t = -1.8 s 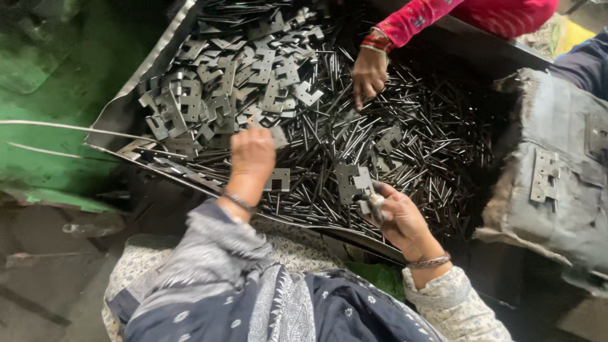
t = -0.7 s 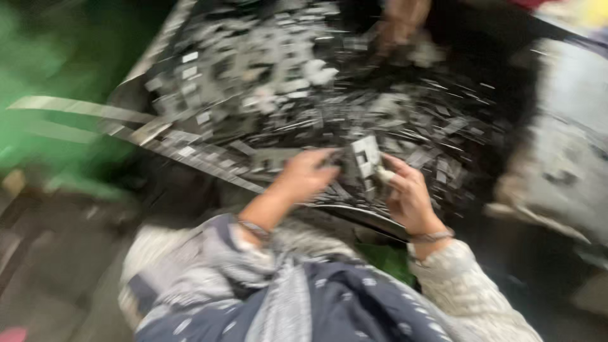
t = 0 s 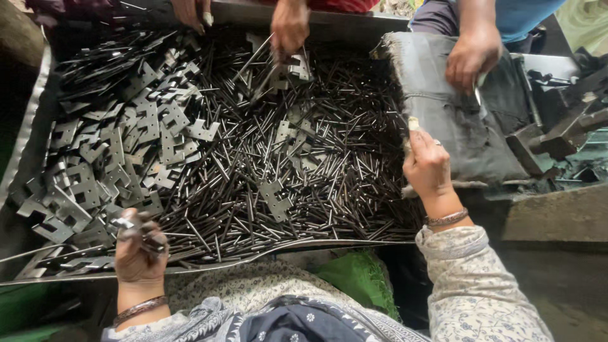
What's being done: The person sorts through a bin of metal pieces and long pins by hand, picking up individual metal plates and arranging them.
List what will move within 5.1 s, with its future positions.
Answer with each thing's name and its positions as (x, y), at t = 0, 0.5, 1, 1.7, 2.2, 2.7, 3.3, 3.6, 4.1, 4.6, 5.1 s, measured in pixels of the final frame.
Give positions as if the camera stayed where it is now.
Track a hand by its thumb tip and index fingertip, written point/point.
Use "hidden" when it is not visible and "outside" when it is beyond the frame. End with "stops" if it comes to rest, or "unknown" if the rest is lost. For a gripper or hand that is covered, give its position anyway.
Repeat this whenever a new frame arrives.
notched metal hinge plate: (372, 150) (446, 121) hidden hidden hidden hidden hidden hidden hidden hidden hidden
notched metal hinge plate: (141, 233) (216, 225) (138, 236) (242, 182) (404, 118) (448, 128) hidden hidden hidden hidden hidden
notched metal hinge plate: (275, 200) (275, 200) (291, 199) (247, 181) (406, 121) (449, 127) hidden hidden hidden hidden hidden
notched metal hinge plate: hidden hidden hidden hidden (173, 175) (186, 192) (203, 188) (206, 193) (164, 223) (258, 182) hidden
notched metal hinge plate: hidden hidden hidden hidden hidden hidden (267, 144) (330, 144) (263, 172) (264, 190) hidden
left hand: (150, 212)/(148, 202) (210, 231)/(210, 231) (133, 214)/(142, 210) (217, 184)/(219, 182) (177, 187)/(153, 182) (171, 211)/(161, 197) (194, 193)/(195, 187) (195, 197)/(193, 195) (167, 207)/(171, 197) (182, 201)/(173, 206) (163, 200)/(146, 196)
right hand: (420, 146)/(415, 127) (371, 133)/(371, 126) (297, 187)/(289, 170) (266, 194)/(255, 171) (411, 137)/(417, 114) (339, 147)/(338, 125) (273, 143)/(269, 136) (333, 135)/(325, 126) (261, 182)/(253, 157) (274, 195)/(260, 175) (456, 126)/(461, 102)

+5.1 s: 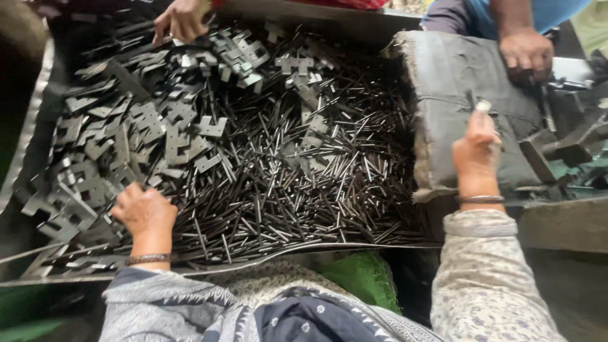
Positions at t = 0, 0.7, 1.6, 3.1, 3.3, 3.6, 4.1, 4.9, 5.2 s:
U-shaped metal wire tongs: (29, 258) (29, 258) hidden hidden hidden hidden (224, 235) (257, 154) (237, 201)
notched metal hinge plate: hidden (144, 223) hidden hidden hidden hidden (181, 215) (184, 212) (186, 210)
left hand: (168, 203)/(151, 198) (170, 222)/(155, 214) (103, 313)/(100, 302) (163, 293)/(155, 293) (166, 292)/(157, 293) (166, 266)/(155, 269) (190, 221)/(173, 208) (197, 214)/(183, 203) (200, 217)/(185, 202)
right hand: (468, 134)/(474, 110) (250, 206)/(221, 192) (60, 212)/(35, 209) unknown

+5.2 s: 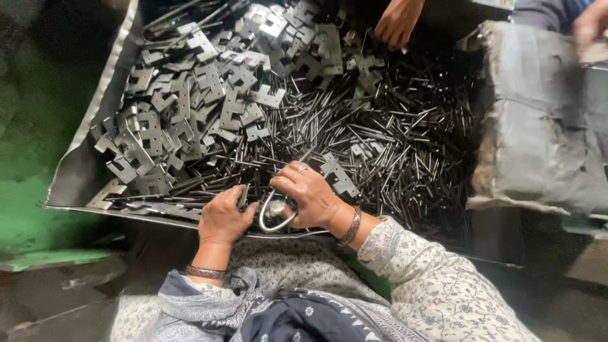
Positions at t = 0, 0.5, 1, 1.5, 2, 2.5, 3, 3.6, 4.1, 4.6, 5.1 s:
U-shaped metal wire tongs: (290, 195) (324, 133) (345, 157) (270, 197) (258, 192) (187, 158) (156, 165) (156, 165) (156, 165) (137, 158) (120, 150)
notched metal hinge plate: (243, 197) (242, 199) (242, 196) hidden hidden hidden (252, 199) (214, 185) (246, 207) (412, 132) hidden
notched metal hinge plate: hidden hidden hidden hidden hidden hidden (255, 176) (358, 164) (263, 205) (412, 137) hidden
left hand: (255, 206)/(244, 189) (253, 204)/(244, 189) (255, 199)/(244, 187) (256, 206)/(244, 187) (240, 198)/(237, 184) (241, 201)/(247, 188) (239, 200)/(244, 196) (216, 184)/(215, 178) (227, 192)/(250, 185) (214, 179)/(192, 172) (139, 173)/(142, 175)
right hand: (283, 208)/(274, 182) (313, 149)/(309, 128) (337, 154)/(336, 150) (255, 206)/(263, 173) (232, 207)/(237, 191) (205, 156)/(171, 150) (294, 202)/(276, 198) (357, 160)/(353, 152) (281, 202)/(270, 183) (419, 146)/(414, 127) (447, 140)/(443, 131)

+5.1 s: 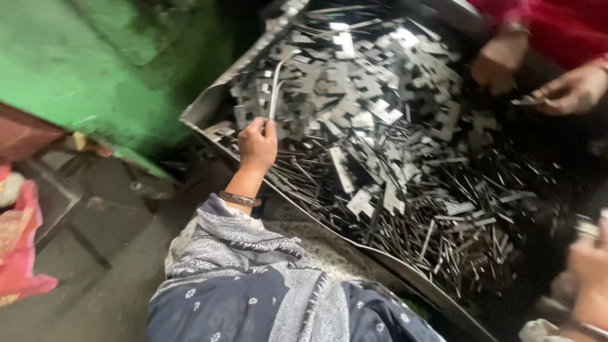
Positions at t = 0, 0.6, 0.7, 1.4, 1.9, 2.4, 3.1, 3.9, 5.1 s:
U-shaped metal wire tongs: (275, 95) (226, 106) (224, 108) (335, 101) (322, 71) (300, 80) (259, 96) stops
notched metal hinge plate: hidden hidden hidden hidden hidden hidden (306, 138) (260, 129) (288, 164)
left hand: (272, 120)/(270, 123) (208, 115)/(208, 109) (209, 113)/(208, 108) (290, 152)/(287, 157) (254, 125)/(252, 110) (260, 110)/(239, 93) (321, 167)/(323, 148) (245, 113)/(246, 90) (293, 144)/(296, 144)
right hand: (564, 227)/(564, 216) (300, 137)/(291, 100) (298, 140)/(290, 98) (315, 121)/(313, 122) (319, 92)/(326, 99) (324, 190)/(325, 150) (313, 128)/(312, 89) (341, 150)/(340, 147) (438, 197)/(435, 187)

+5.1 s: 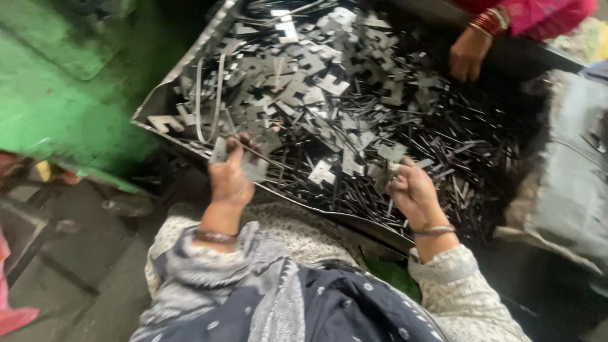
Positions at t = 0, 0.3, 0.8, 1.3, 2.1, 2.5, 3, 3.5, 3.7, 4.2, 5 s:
notched metal hinge plate: (239, 160) (299, 181) (407, 155) (462, 170) (568, 200) (568, 200) hidden hidden hidden hidden hidden
notched metal hinge plate: (388, 167) (354, 162) (408, 164) (463, 177) (569, 201) (569, 201) hidden hidden hidden hidden hidden
notched metal hinge plate: hidden hidden hidden hidden (282, 136) (265, 129) (308, 158) (498, 197) (586, 216) hidden hidden
notched metal hinge plate: hidden hidden (353, 164) (353, 164) (344, 160) (368, 139) (318, 165) (503, 201) (588, 218) hidden hidden
notched metal hinge plate: hidden hidden hidden hidden hidden hidden hidden hidden (267, 131) (215, 109) (260, 124)
notched metal hinge plate: hidden hidden hidden hidden hidden hidden hidden hidden hidden (305, 124) (389, 160)
left hand: (244, 139)/(247, 138) (294, 160)/(305, 152) (326, 162)/(315, 134) (271, 148)/(273, 132) (296, 139)/(286, 132) (286, 127)/(289, 125) (313, 150)/(332, 152) (268, 138)/(266, 131) (267, 134)/(265, 132) (243, 111)/(249, 107) (271, 131)/(265, 126)
right hand: (396, 165)/(393, 156) (371, 189)/(361, 163) (423, 172)/(416, 151) unknown

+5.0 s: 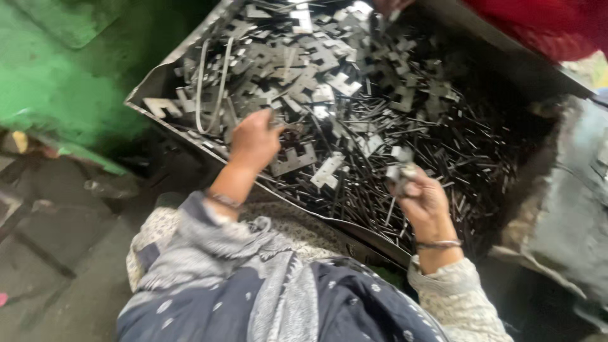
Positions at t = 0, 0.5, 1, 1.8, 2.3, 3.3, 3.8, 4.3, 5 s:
notched metal hinge plate: (275, 122) (333, 179) (492, 162) (575, 220) (575, 220) hidden hidden hidden hidden
notched metal hinge plate: (401, 169) (377, 167) (494, 170) (577, 222) (577, 222) hidden hidden hidden hidden
notched metal hinge plate: (327, 171) (327, 171) (327, 171) (321, 168) (395, 151) (367, 160) (447, 161) hidden hidden
notched metal hinge plate: hidden hidden hidden hidden (262, 95) (322, 170) (447, 156) hidden hidden
left hand: (281, 128)/(274, 122) (323, 154)/(341, 152) (331, 161)/(315, 131) (308, 154)/(302, 146) (277, 125)/(262, 90) (327, 167)/(338, 151) (307, 141)/(300, 132) (291, 141)/(287, 134) (306, 156)/(303, 154)
right hand: (408, 172)/(404, 159) (378, 187)/(376, 169) (495, 186)/(498, 169) (320, 188)/(317, 162) (419, 161)/(419, 147) (370, 179)/(372, 156) (459, 173)/(456, 152) unknown

